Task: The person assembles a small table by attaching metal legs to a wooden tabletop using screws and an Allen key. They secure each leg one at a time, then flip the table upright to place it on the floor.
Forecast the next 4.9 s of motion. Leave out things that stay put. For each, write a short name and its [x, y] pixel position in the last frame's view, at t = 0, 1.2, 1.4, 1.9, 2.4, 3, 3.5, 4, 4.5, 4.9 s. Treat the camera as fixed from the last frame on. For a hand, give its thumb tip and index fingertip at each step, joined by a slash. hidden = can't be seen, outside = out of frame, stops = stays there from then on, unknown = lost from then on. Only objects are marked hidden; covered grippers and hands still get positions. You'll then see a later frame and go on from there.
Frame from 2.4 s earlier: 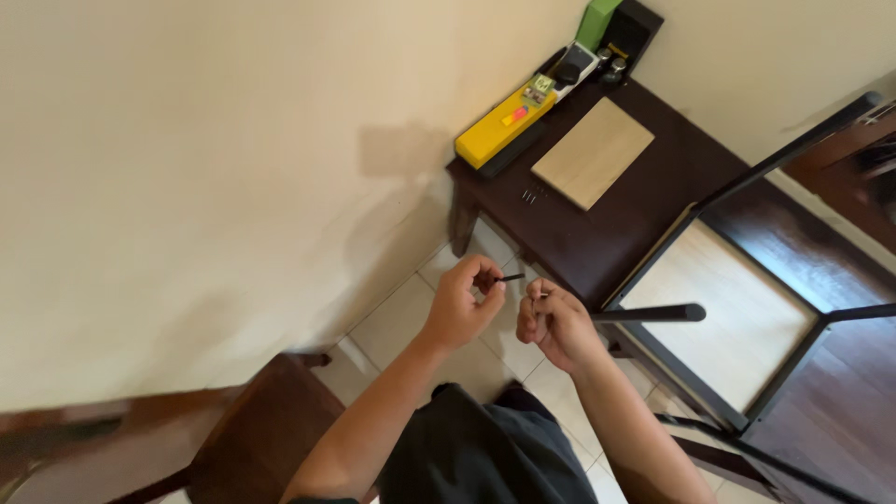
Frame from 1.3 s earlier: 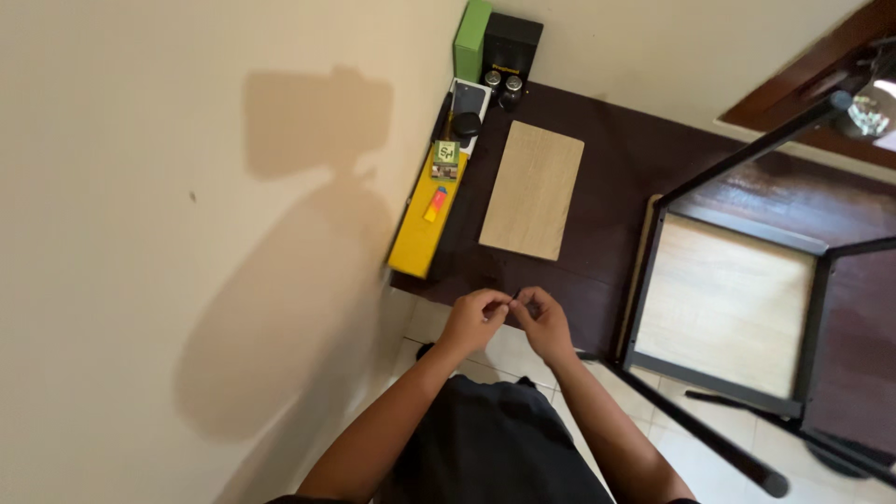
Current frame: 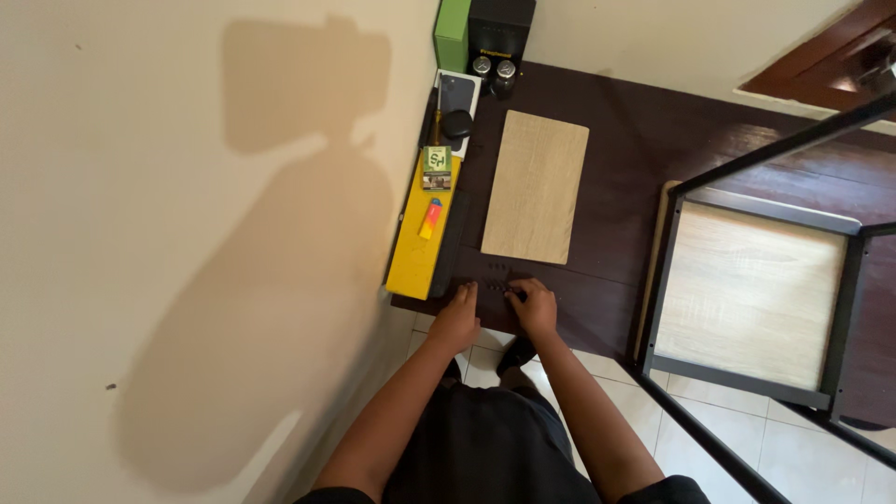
black metal frame with legs: [753, 297] [707, 303] [695, 298] [716, 311] [636, 291] [581, 274] [604, 286] [620, 296] [615, 283] [630, 289]
large square wooden panel: [749, 294] [749, 294] [749, 294] [749, 294] [749, 294] [749, 294] [749, 294] [749, 294] [749, 294] [754, 318]
left hand: [476, 320]/[471, 283] [732, 470]/[725, 480] [742, 486]/[704, 480] [796, 491]/[750, 496] [660, 479]/[653, 488] [570, 482]/[574, 493] [612, 473]/[610, 482] [653, 483]/[649, 503] [643, 475]/[649, 487] [657, 488]/[669, 502]
right hand: [508, 294]/[512, 284] outside outside outside outside [757, 417]/[746, 414] [836, 433]/[869, 455] [813, 437]/[847, 468] [846, 441]/[836, 443] outside/[869, 429]

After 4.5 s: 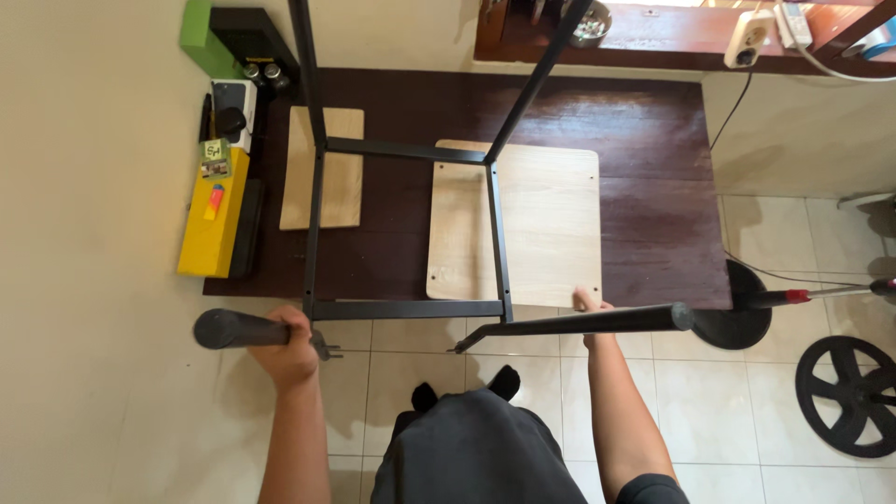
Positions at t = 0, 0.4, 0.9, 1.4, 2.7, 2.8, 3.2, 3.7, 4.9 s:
black metal frame with legs: [406, 230] [416, 231] [416, 227] [423, 217] [500, 198] [501, 198] [502, 196] [496, 198] [471, 195]
large square wooden panel: [515, 224] [518, 223] [524, 215] [559, 208] [613, 171] [610, 172] [602, 171] [604, 164] [608, 172]
left hand: [302, 318]/[300, 322] [299, 318]/[302, 323] [290, 316]/[292, 327] [295, 302]/[301, 324] [383, 273]/[391, 308] [383, 271]/[394, 304] [393, 269]/[399, 301] [392, 274]/[400, 305] [395, 265]/[387, 276]
right hand: [573, 284]/[586, 295] [615, 279]/[594, 271] [605, 266]/[583, 259] [637, 265]/[624, 255] [683, 218]/[663, 220] [678, 222]/[667, 226] [650, 227]/[651, 228] [675, 226]/[659, 217] [818, 194]/[792, 196]

